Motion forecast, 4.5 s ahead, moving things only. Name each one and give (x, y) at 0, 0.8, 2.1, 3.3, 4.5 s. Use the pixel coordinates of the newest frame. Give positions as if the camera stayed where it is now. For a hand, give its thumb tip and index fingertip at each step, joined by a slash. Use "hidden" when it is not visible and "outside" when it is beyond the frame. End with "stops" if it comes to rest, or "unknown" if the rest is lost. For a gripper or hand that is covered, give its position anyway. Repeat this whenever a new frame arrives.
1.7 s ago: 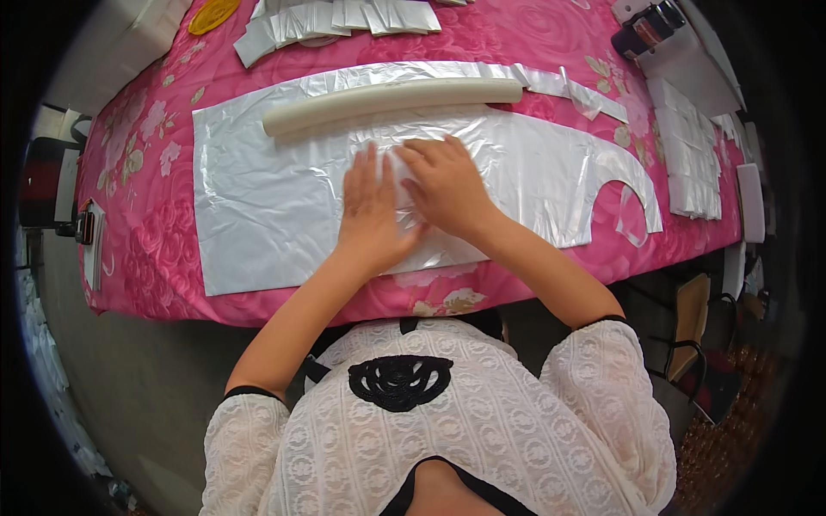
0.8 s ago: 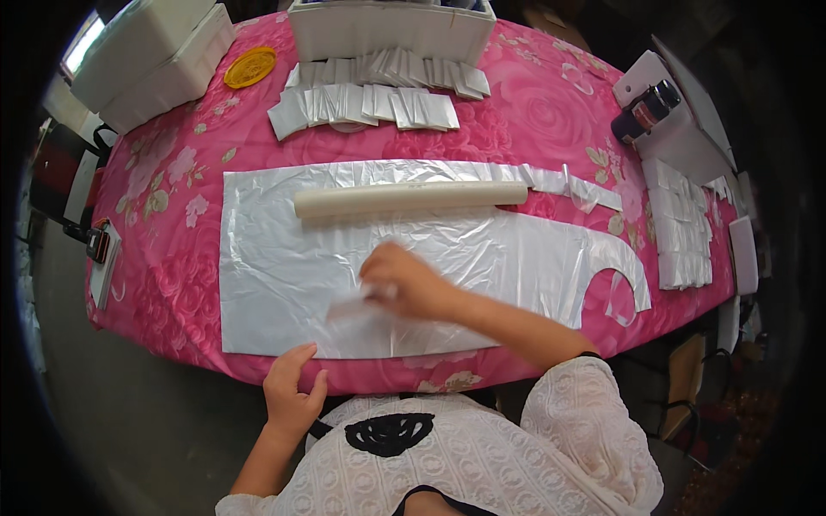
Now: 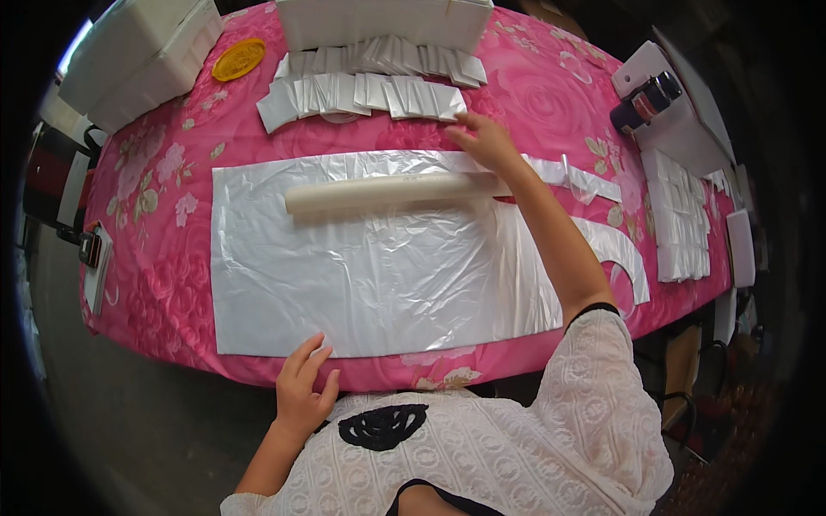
white plastic tube: (405, 190) (435, 264) (453, 269) (471, 282) (477, 265)
thin translucent plastic apron: (407, 264) (469, 254) (367, 263) (395, 258) (373, 249)
left hand: (335, 374)/(329, 352) (455, 326)/(454, 266) (273, 267)/(276, 268) (452, 299)/(452, 251) (461, 296)/(460, 251)
right hand: (447, 136)/(457, 117) (556, 252)/(565, 226) (450, 378)/(474, 376) (471, 380)/(489, 378) (212, 300)/(222, 247)

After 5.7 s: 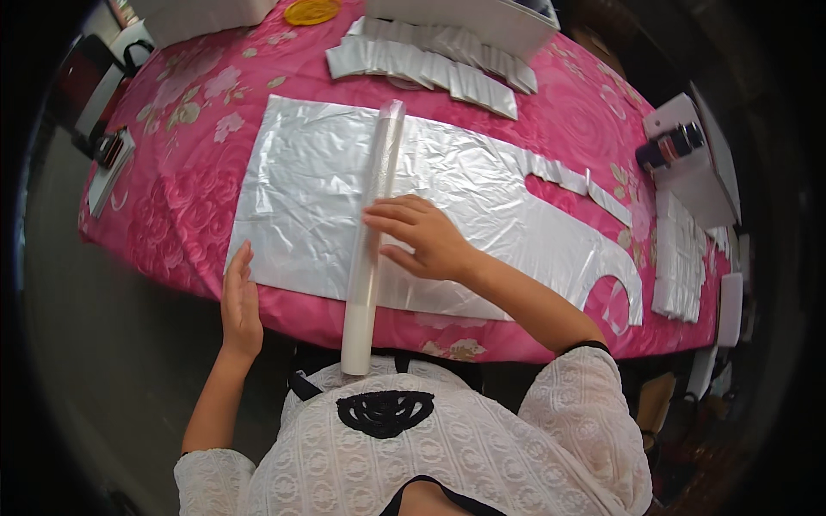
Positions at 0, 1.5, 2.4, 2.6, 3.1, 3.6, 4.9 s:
white plastic tube: (370, 239) (363, 208) (373, 230) (375, 230) (371, 263) (363, 295) (433, 243)
thin translucent plastic apron: (374, 200) (375, 147) (395, 172) (404, 170) (403, 225) (399, 253) (430, 205)
left hand: (248, 282)/(246, 246) (353, 348)/(365, 318) (361, 328)/(374, 318) (356, 325)/(378, 317) (343, 303)/(359, 325) (331, 342)/(349, 357) (388, 308)/(405, 268)
right hand: (385, 247)/(365, 218) (354, 149)/(357, 134) (371, 176)/(369, 164) (375, 175)/(375, 165) (413, 180)/(412, 178) (446, 182)/(441, 188) (464, 155)/(461, 156)

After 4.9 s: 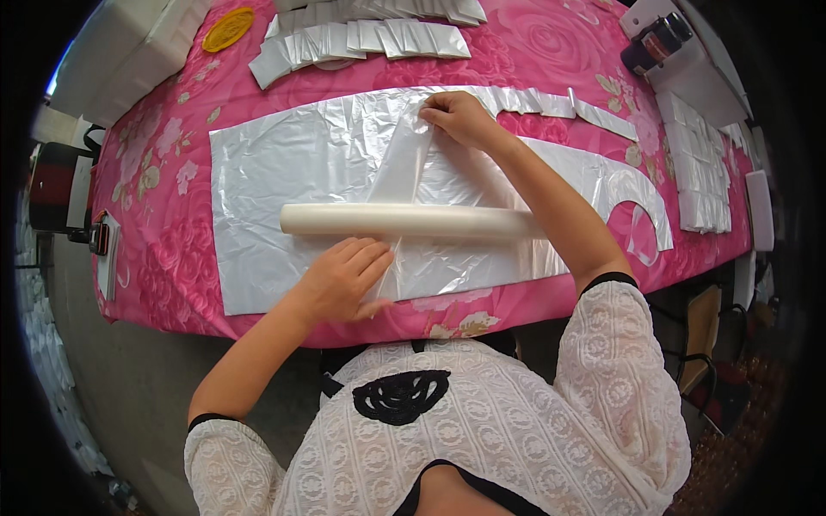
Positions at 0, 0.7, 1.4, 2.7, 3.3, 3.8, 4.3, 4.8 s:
white plastic tube: (413, 221) (513, 139) (402, 126) stops
thin translucent plastic apron: (400, 181) (397, 214) (400, 228) (395, 196) (391, 195) (403, 252) (393, 215) (403, 212)
left hand: (386, 301)/(390, 256) (420, 336)/(418, 265) (398, 340)/(425, 298) (412, 270)/(399, 219) (387, 243)/(395, 208) (394, 293)/(400, 259) (383, 238)/(354, 203) (427, 242)/(385, 180)
right hand: (424, 114)/(423, 116) (509, 154)/(507, 121) (407, 135)/(385, 111) (412, 221)/(419, 218) (430, 219)/(399, 195) (433, 266)/(407, 260) (409, 219)/(418, 228) (408, 217)/(421, 225)

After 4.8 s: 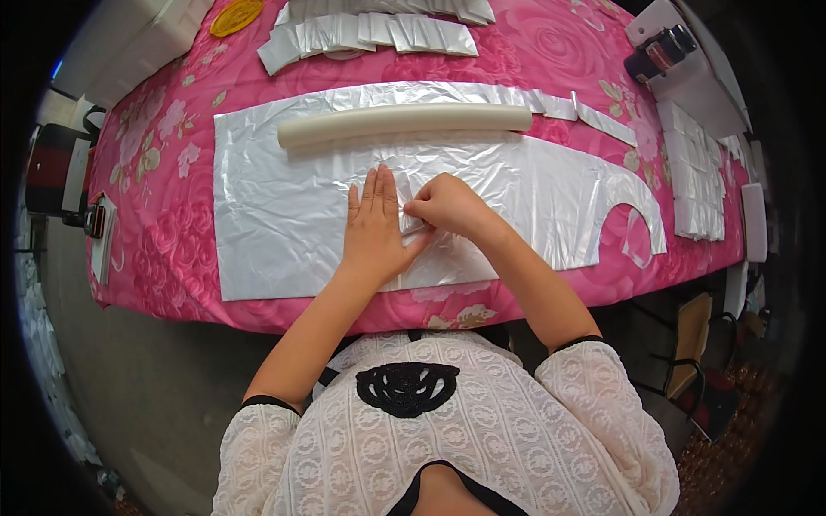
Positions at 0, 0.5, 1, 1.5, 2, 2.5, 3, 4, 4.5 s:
thin translucent plastic apron: (404, 204) (378, 203) (428, 107) (465, 45) stops
left hand: (427, 234)/(388, 171) (379, 256)/(346, 218) (332, 338)/(332, 332) (345, 286)/(336, 253) (364, 303)/(365, 272) (383, 340)/(402, 322) (427, 356)/(444, 343) (437, 325)/(446, 317) (429, 315)/(434, 308)
right hand: (409, 208)/(421, 217) (377, 214)/(369, 173) (337, 332)/(323, 313) (476, 44)/(482, 44) (505, 213)/(499, 195) (550, 358)/(553, 357) (582, 346)/(577, 348) (538, 340)/(534, 342) (536, 335)/(532, 337)

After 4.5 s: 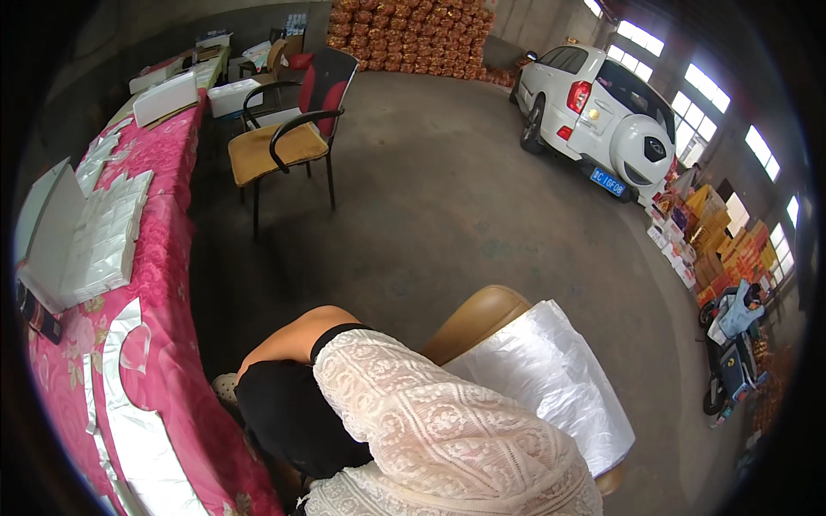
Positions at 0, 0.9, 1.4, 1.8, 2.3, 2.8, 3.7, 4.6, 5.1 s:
white plastic tube: (128, 498) (128, 498) (128, 498) outside outside outside outside (179, 506) (176, 508)
thin translucent plastic apron: (155, 471) (155, 471) (155, 471) (155, 471) (155, 471) (175, 476) outside outside outside
left hand: (292, 505)/(287, 498) outside outside outside outside (203, 502)/(171, 505) outside outside (199, 513)/(175, 514)
right hand: (269, 393)/(278, 388) (250, 386)/(260, 384) (203, 410)/(200, 399) (148, 501)/(130, 506) outside/(190, 505) (133, 388)/(120, 379) outside (240, 504)/(238, 480) (125, 492)/(139, 495)

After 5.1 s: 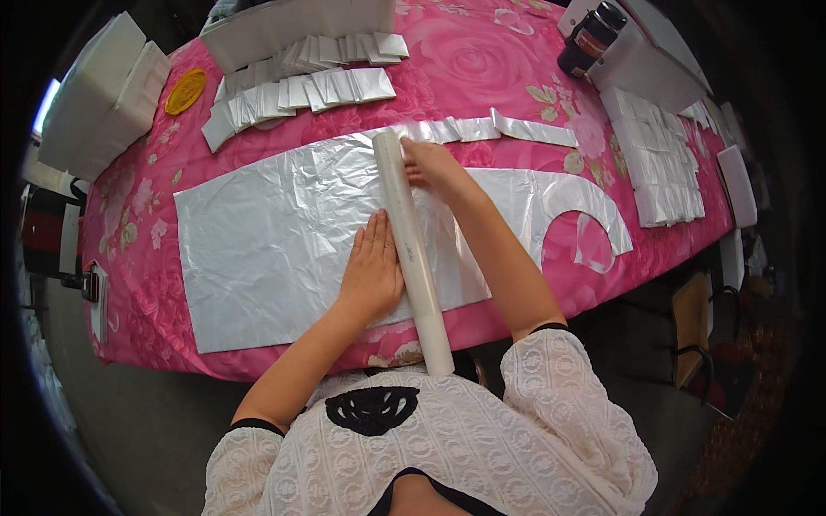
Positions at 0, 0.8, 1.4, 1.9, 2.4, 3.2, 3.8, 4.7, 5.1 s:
white plastic tube: (412, 252) (412, 252) (366, 266) (278, 288) (213, 308) (250, 280) (283, 300) (294, 340) (302, 389)
thin translucent plastic apron: (329, 239) (311, 245) (310, 251) (266, 245) (205, 247) (245, 199) (287, 232) (303, 285) (354, 209)
left hand: (397, 263)/(391, 220) (404, 259)/(391, 218) (285, 280)/(266, 240) (233, 387)/(228, 360) (259, 378)/(215, 360) (284, 386)/(303, 353) (278, 347)/(303, 345) (285, 409)/(308, 398) (275, 452)/(285, 434)
right hand: (409, 138)/(405, 156) (235, 308)/(225, 260) (344, 300)/(325, 270) (295, 300)/(263, 275) (168, 288)/(149, 267) (221, 219)/(228, 203) (262, 245)/(275, 232) (325, 187)/(331, 189) (400, 122)/(398, 123)

